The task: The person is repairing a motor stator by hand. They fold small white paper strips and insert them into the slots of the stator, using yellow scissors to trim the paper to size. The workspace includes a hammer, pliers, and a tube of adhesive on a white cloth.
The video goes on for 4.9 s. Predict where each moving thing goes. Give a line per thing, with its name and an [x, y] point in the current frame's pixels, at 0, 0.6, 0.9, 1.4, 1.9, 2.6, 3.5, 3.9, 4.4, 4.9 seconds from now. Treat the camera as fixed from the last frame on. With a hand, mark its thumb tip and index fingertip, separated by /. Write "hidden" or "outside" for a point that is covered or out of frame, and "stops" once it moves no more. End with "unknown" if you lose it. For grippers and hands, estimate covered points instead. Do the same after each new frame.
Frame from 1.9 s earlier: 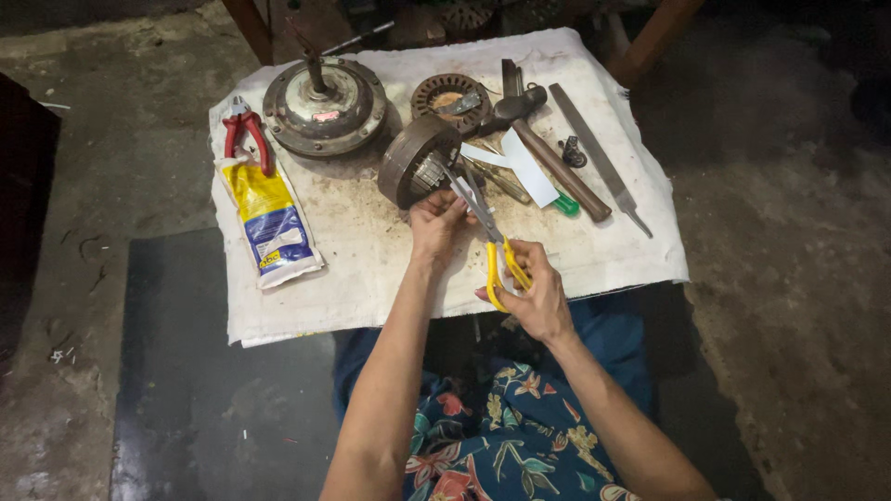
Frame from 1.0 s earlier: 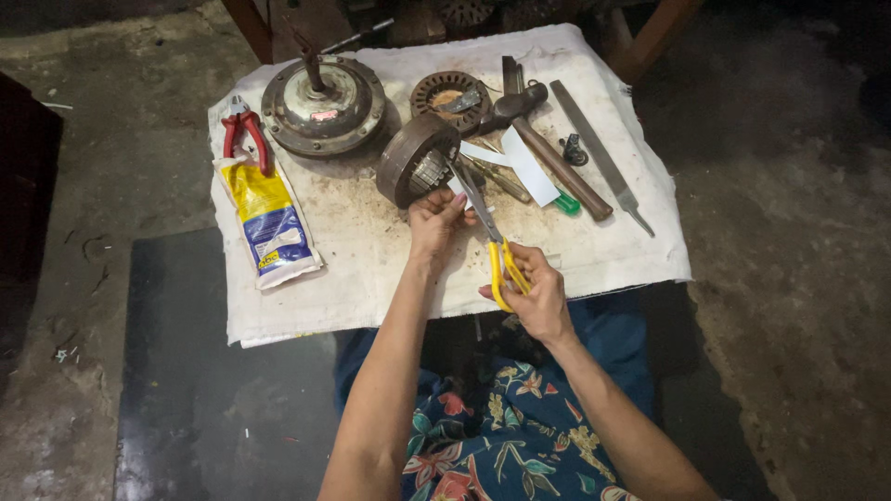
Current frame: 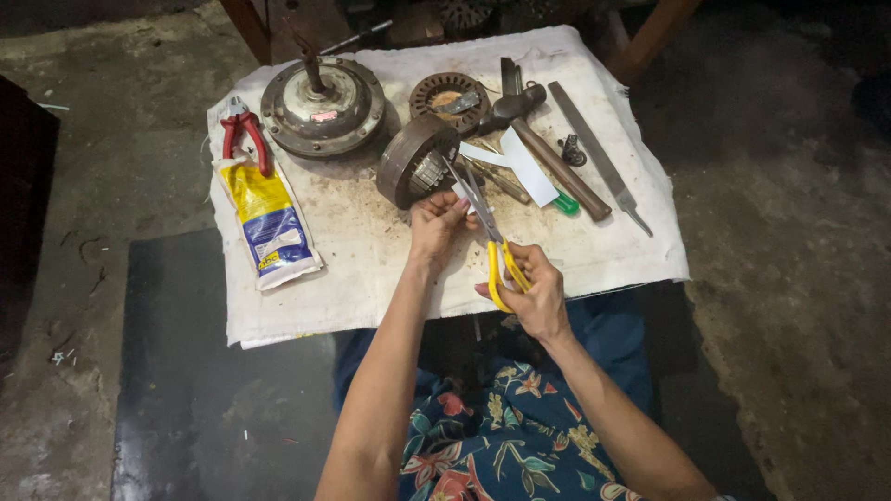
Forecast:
small white paper strip: [464, 196] [467, 198] [467, 199] [469, 202] [471, 203] [472, 206] [474, 208] [475, 208] stops
left hand: [466, 199]/[468, 200] [467, 202]/[468, 207] [467, 203]/[470, 208] [469, 203]/[470, 209] [472, 205]/[470, 211] [474, 207]/[474, 214] [475, 208]/[474, 214] [477, 209]/[475, 215] stops

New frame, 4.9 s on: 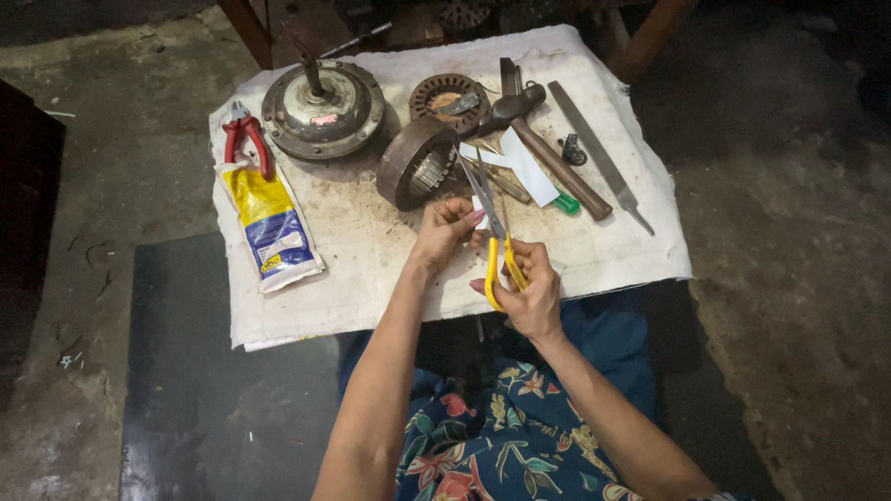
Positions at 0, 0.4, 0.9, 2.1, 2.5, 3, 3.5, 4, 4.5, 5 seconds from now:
yellow-handled scissors: [497, 230] [498, 229] [523, 202] [515, 215] stops
small white paper strip: [480, 212] [481, 212] [481, 205] [445, 225] [449, 225] [447, 218] stops
left hand: [481, 214]/[478, 220] [482, 213]/[481, 220] [483, 209]/[483, 213] [440, 218]/[441, 218] [440, 220]/[443, 223] [440, 218]/[441, 226] [437, 218]/[439, 214] [436, 217]/[439, 224] [439, 223]/[442, 224] [445, 225]/[446, 228]
right hand: [483, 281]/[506, 249] [483, 279]/[505, 248] [512, 255]/[545, 217] [452, 233]/[452, 229] [453, 227]/[456, 222] [442, 230]/[449, 222] [451, 223]/[450, 222] stops

